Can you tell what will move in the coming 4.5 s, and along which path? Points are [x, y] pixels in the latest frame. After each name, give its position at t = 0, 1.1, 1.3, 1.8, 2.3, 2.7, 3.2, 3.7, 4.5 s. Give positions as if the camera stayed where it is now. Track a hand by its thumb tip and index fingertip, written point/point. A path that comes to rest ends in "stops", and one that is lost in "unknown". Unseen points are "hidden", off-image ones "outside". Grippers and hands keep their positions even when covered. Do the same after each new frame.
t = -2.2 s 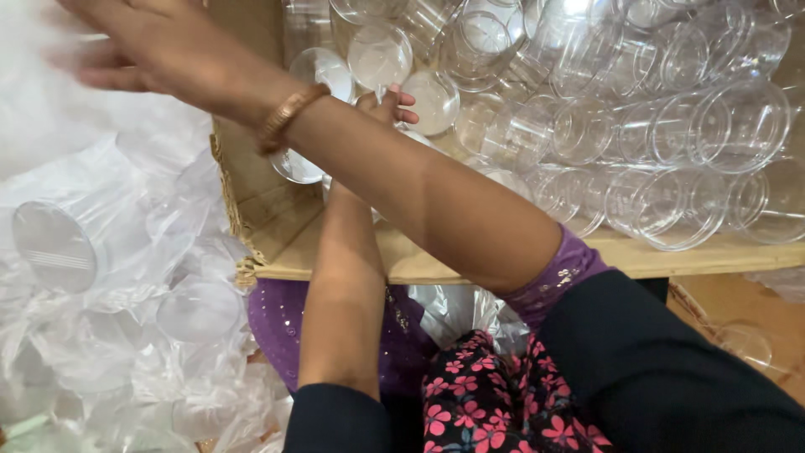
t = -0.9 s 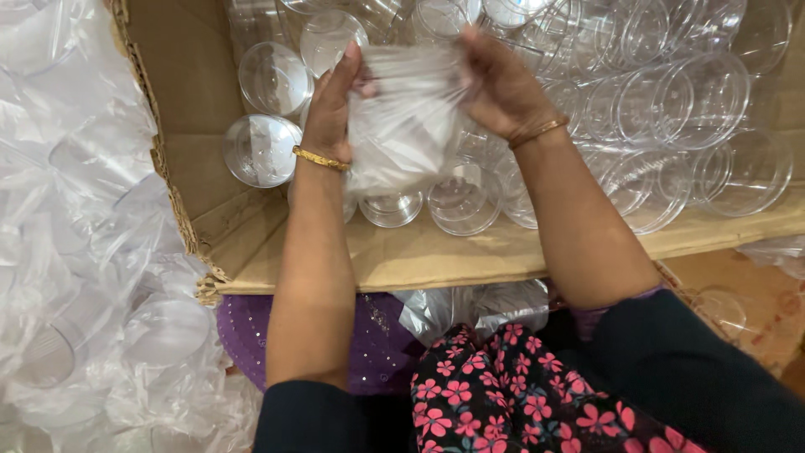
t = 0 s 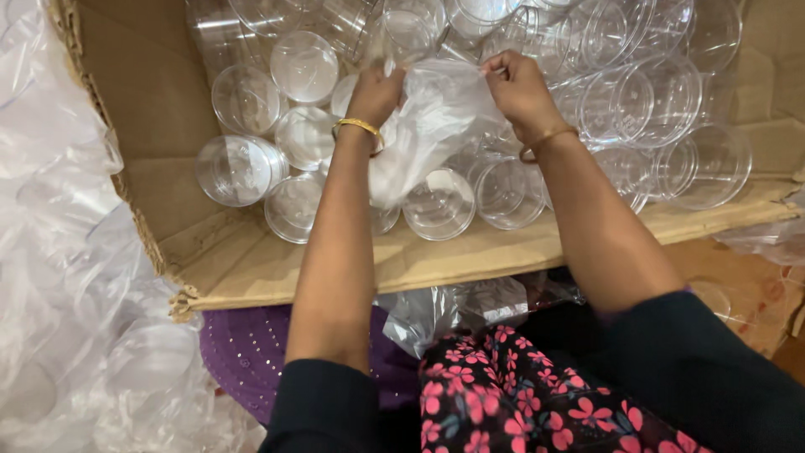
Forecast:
bunch of thin white plastic bags: [400, 164] [405, 112] [401, 138] [394, 151] [395, 150] [395, 169] [393, 186] [395, 169] [399, 174]
clear plastic container: [409, 107] [130, 98] [49, 95] stops
thin translucent plastic bag: [440, 107] [136, 100] [49, 98] stops
thin translucent plastic bag: hidden hidden hidden [411, 115] [402, 112] [412, 115] [459, 149] [407, 118] [408, 120]
left hand: [403, 65]/[400, 63] [362, 72]/[372, 54] [363, 51]/[383, 69] [391, 75]/[388, 72] [393, 70]/[395, 61] [367, 60]/[382, 67] [415, 120]/[406, 103] [373, 59]/[377, 53] [373, 73]/[363, 78]
right hand: [483, 69]/[479, 67] [93, 69]/[53, 20] [332, 50]/[332, 9] [434, 84]/[435, 86] [416, 88]/[414, 89] [463, 54]/[460, 69] [495, 91]/[489, 89] [426, 42]/[426, 37] [426, 59]/[426, 55]

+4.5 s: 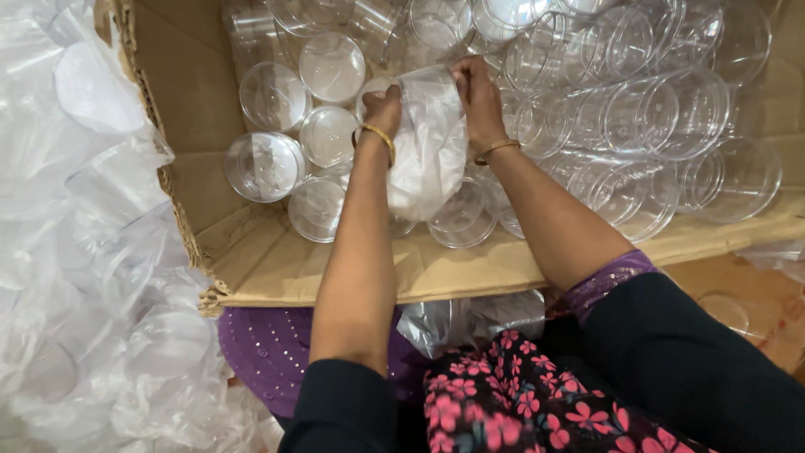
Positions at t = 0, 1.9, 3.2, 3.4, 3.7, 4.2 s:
bunch of thin white plastic bags: [418, 176] [401, 139] [400, 160] [412, 163] [406, 153] [387, 142]
thin translucent plastic bag: hidden hidden [411, 112] [424, 107] [429, 122] [431, 78]
left hand: [397, 76]/[387, 81] [356, 58]/[377, 57] [379, 61]/[390, 63] [384, 60]/[394, 81] [361, 50]/[375, 65] [388, 47]/[383, 44]
right hand: [452, 64]/[452, 60] outside/[312, 2] [434, 65]/[433, 72] [448, 50]/[441, 62] [515, 24]/[501, 37] [460, 20]/[456, 1]

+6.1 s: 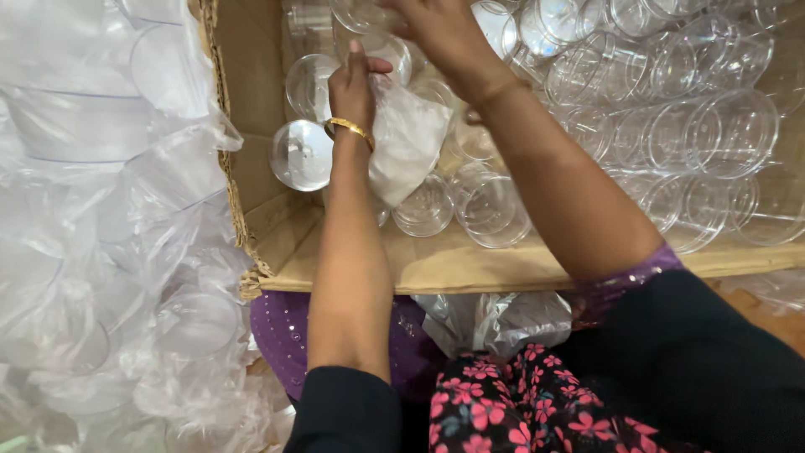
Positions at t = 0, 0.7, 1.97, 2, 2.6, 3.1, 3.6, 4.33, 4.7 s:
bunch of thin white plastic bags: [405, 141] [409, 163] [417, 170] [419, 176] [420, 174] [414, 175] [420, 171] [409, 147] [428, 143]
thin translucent plastic bag: hidden [421, 114] [463, 131] [463, 127] [471, 111] [476, 119] [452, 112] hidden hidden
left hand: [355, 40]/[388, 66] [375, 60]/[393, 79] [420, 92]/[428, 84] [424, 92]/[434, 86] [432, 75]/[430, 96] [425, 68]/[446, 91] [414, 45]/[410, 48] [362, 49]/[382, 52] [393, 58]/[410, 52]
right hand: outside [453, 65]/[450, 86] [480, 66]/[475, 64] [482, 68]/[477, 68] [495, 61]/[467, 75] outside [495, 27]/[480, 59] unknown

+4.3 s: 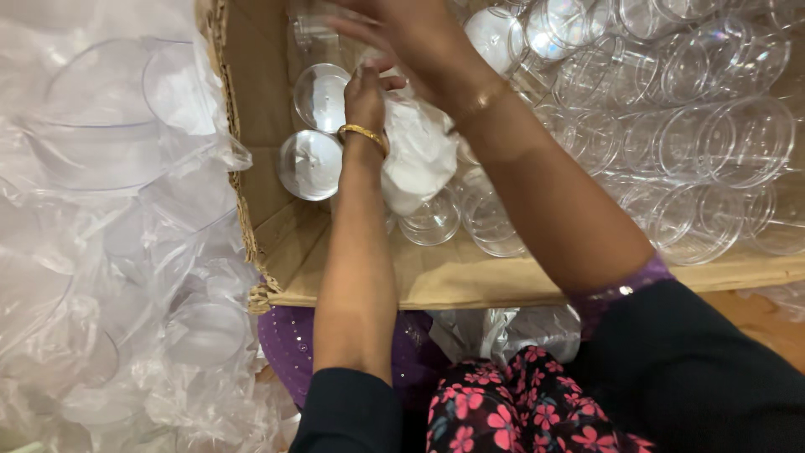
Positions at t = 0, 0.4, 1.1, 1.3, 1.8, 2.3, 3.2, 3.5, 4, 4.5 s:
bunch of thin white plastic bags: [415, 154] [435, 150] [430, 169] [434, 178] [402, 184] [428, 197] [406, 218] [439, 192] [433, 216] [418, 157]
clear plastic container: hidden hidden hidden hidden [482, 139] [482, 139] [472, 159] [478, 138] [480, 189] hidden
thin translucent plastic bag: hidden [432, 113] [447, 111] [483, 111] [479, 130] [464, 76] [465, 94] [478, 122] [471, 179] hidden
left hand: [368, 57]/[388, 59] [399, 66]/[417, 59] [395, 62]/[409, 80] [415, 83]/[413, 94] [452, 149]/[445, 140] [437, 110]/[433, 110] [429, 155]/[432, 171] [420, 91]/[428, 88] [453, 80]/[452, 79] [370, 58]/[392, 61]

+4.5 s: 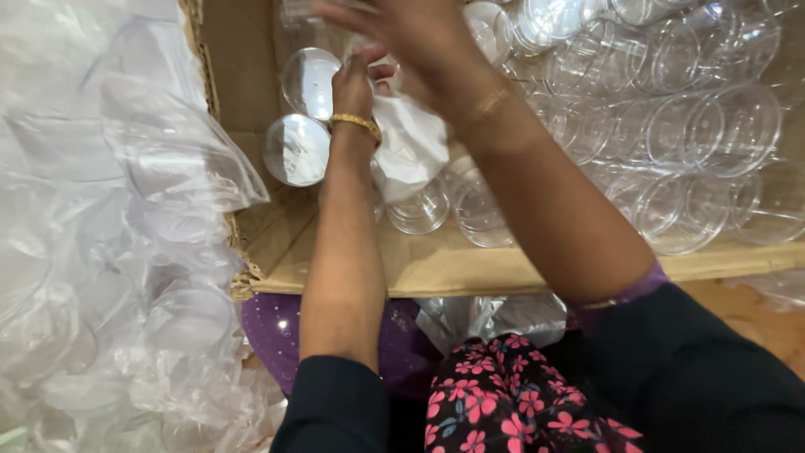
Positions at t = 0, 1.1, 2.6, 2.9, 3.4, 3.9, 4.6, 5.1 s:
bunch of thin white plastic bags: [407, 145] [423, 147] [411, 196] [384, 202] [384, 208] [384, 154] [400, 162] [401, 175]
thin translucent plastic bag: hidden [437, 101] [445, 161] [440, 144] [443, 129] hidden hidden hidden
thin translucent plastic bag: hidden hidden hidden hidden hidden hidden [416, 110] [416, 132]
left hand: [358, 42]/[381, 46] [424, 56]/[431, 72] [397, 107]/[397, 93] [402, 120]/[405, 114] [407, 147]/[407, 128] [350, 88]/[353, 73] [389, 71]/[395, 86] [357, 76]/[367, 88]
right hand: outside [460, 55]/[457, 58] [491, 117]/[485, 102] [468, 136]/[461, 117] [453, 122]/[434, 125] outside [436, 70]/[430, 62] [475, 71]/[465, 89]

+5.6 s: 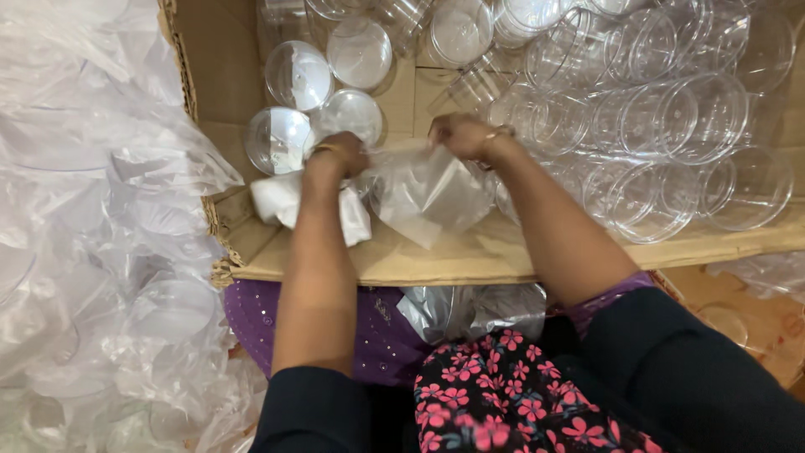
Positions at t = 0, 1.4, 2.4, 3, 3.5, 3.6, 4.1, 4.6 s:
bunch of thin white plastic bags: [296, 204] [352, 203] [384, 150] [390, 169] [394, 160] [387, 173] [363, 205] [395, 200]
clear plastic container: [462, 189] [462, 189] [462, 189] [462, 189] [462, 189] [462, 189] [462, 189] [447, 167]
thin translucent plastic bag: [425, 191] [438, 128] hidden hidden hidden hidden hidden hidden
thin translucent plastic bag: hidden hidden hidden [407, 121] [420, 120] [439, 122] [452, 185] [435, 144]
left hand: [365, 164]/[357, 159] [373, 136]/[364, 134] [368, 68]/[381, 56] [392, 74]/[389, 80] [370, 66]/[375, 85] [372, 81]/[377, 87] [427, 197]/[423, 161] [400, 114]/[401, 104]

